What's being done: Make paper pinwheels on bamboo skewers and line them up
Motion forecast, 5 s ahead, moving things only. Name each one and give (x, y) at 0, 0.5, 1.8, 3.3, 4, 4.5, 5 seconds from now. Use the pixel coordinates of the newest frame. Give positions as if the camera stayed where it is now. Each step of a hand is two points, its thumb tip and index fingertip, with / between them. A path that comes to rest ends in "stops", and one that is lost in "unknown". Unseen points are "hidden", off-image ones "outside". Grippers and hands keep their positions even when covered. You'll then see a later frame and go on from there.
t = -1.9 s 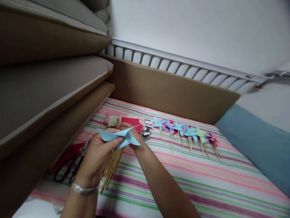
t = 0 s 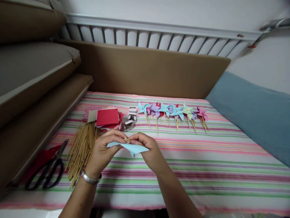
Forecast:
light blue paper pinwheel: (129, 148) (128, 148) (126, 148) (123, 140) (118, 137) (133, 123) (154, 109)
bamboo skewer: (128, 141) (127, 141) (126, 142) hidden (131, 141) (142, 135) (148, 130)
left hand: (127, 144)/(128, 144) (126, 143)/(127, 144) (124, 144)/(125, 145) (120, 139)/(118, 136) (119, 136)/(118, 134) (114, 129)/(111, 123) (106, 130)/(105, 123)
right hand: (132, 141)/(127, 141) (131, 142)/(125, 141) (132, 145)/(124, 143) (132, 144)/(122, 141) (134, 144)/(130, 145) (142, 138)/(141, 137) (154, 117)/(154, 117)

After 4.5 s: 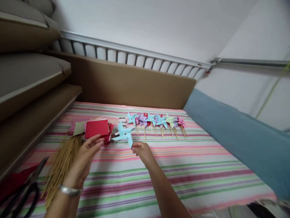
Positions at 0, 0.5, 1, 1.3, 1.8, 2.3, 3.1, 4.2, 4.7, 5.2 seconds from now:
light blue paper pinwheel: (124, 134) (142, 119) (142, 122) stops
bamboo skewer: (132, 145) (140, 139) (146, 135) stops
red pinwheel paper: (97, 128) (97, 128) (97, 128) (97, 128) (95, 129) (93, 128) (94, 128) (101, 125) (117, 145) (125, 139)
left hand: (105, 141)/(102, 134) (97, 142)/(95, 135) (46, 141)/(43, 139) (33, 145)/(29, 143) (33, 144)/(29, 143) (47, 143)/(46, 141) (67, 142)/(68, 140) (84, 137)/(85, 136) (108, 143)/(113, 140) (111, 141)/(112, 139)
right hand: (132, 148)/(131, 148) (142, 127)/(143, 127) (123, 150)/(121, 148) (97, 136)/(95, 133) (94, 136)/(91, 134) (96, 129)/(95, 133) (98, 134)/(100, 133) (111, 127)/(111, 128) (123, 155)/(117, 156) (140, 143)/(138, 143)

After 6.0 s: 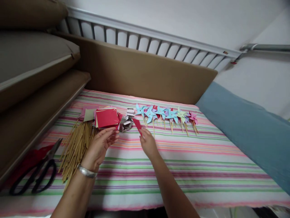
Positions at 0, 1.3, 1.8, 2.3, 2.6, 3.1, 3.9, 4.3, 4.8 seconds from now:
red pinwheel paper: (137, 125) (126, 131) (122, 132) (120, 132) (127, 134) (133, 137) (137, 142) (123, 136) (120, 137)
left hand: (114, 130)/(115, 129) (125, 131)/(125, 128) (121, 132)/(119, 129) (121, 131)/(118, 129) (128, 135)/(127, 134) (132, 137)/(132, 137) (136, 143)/(136, 138) (124, 134)/(122, 133) (122, 135)/(121, 134)
right hand: (141, 136)/(137, 129) (137, 137)/(134, 132) (131, 143)/(124, 138) (129, 145)/(123, 143) (130, 141)/(129, 142) (135, 138)/(134, 139) (135, 141)/(137, 129) (138, 141)/(134, 131) (132, 144)/(128, 145)

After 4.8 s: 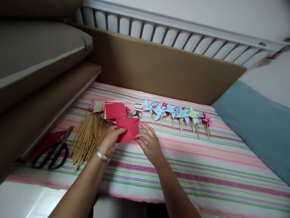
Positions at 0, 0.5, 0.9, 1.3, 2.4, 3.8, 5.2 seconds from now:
red pinwheel paper: (128, 130) (136, 134) (136, 135) (138, 138) (142, 135) (136, 134) (142, 143)
left hand: (129, 129)/(128, 127) (139, 135)/(138, 133) (139, 135)/(138, 135) (137, 139)/(137, 139) (144, 135)/(144, 133) (139, 136)/(138, 134) (142, 147)/(141, 143)
right hand: (139, 139)/(134, 139) (138, 136)/(138, 137) (138, 136)/(138, 137) (144, 136)/(148, 121) (143, 133)/(147, 123) (140, 135)/(139, 136) (144, 145)/(138, 135)

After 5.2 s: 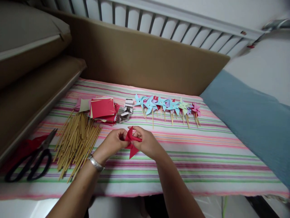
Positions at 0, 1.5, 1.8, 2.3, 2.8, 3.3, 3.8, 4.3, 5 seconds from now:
red pinwheel paper: (131, 140) (113, 125) (114, 126) (123, 131) (125, 131) (120, 126) (128, 132) (94, 117) (86, 119)
left hand: (131, 144)/(130, 140) (116, 124)/(114, 123) (117, 125)/(116, 123) (126, 131)/(126, 127) (128, 131)/(126, 130) (122, 126)/(121, 123) (130, 131)/(129, 129) (96, 116)/(95, 111) (86, 119)/(88, 115)
right hand: (134, 142)/(127, 132) (128, 134)/(123, 130) (129, 134)/(123, 134) (128, 133)/(127, 134) (130, 131)/(129, 132) (136, 127)/(138, 120) (129, 132)/(137, 118) (133, 122)/(131, 121) (121, 116)/(124, 116)

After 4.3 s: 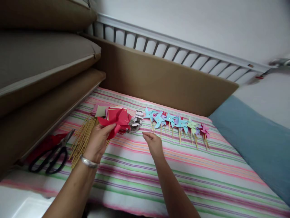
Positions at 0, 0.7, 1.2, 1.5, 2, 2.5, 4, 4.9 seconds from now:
red pinwheel paper: (116, 124) (109, 124) (114, 130) (115, 131) (121, 133) (120, 132) (137, 139) (138, 141)
small metal pin: hidden hidden hidden (133, 155) (132, 151) (132, 148) (139, 140) (140, 142)
left hand: (119, 123)/(117, 119) (110, 125)/(111, 121) (117, 129)/(114, 125) (118, 132)/(115, 127) (122, 135)/(121, 130) (121, 132)/(119, 128) (140, 139)/(139, 137) (141, 142)/(141, 139)
right hand: (144, 134)/(142, 132) (132, 125)/(134, 126) (134, 155)/(132, 157) (137, 157)/(133, 155) (135, 152)/(131, 151) (135, 152)/(131, 150) (141, 141)/(139, 141) (141, 142)/(141, 142)

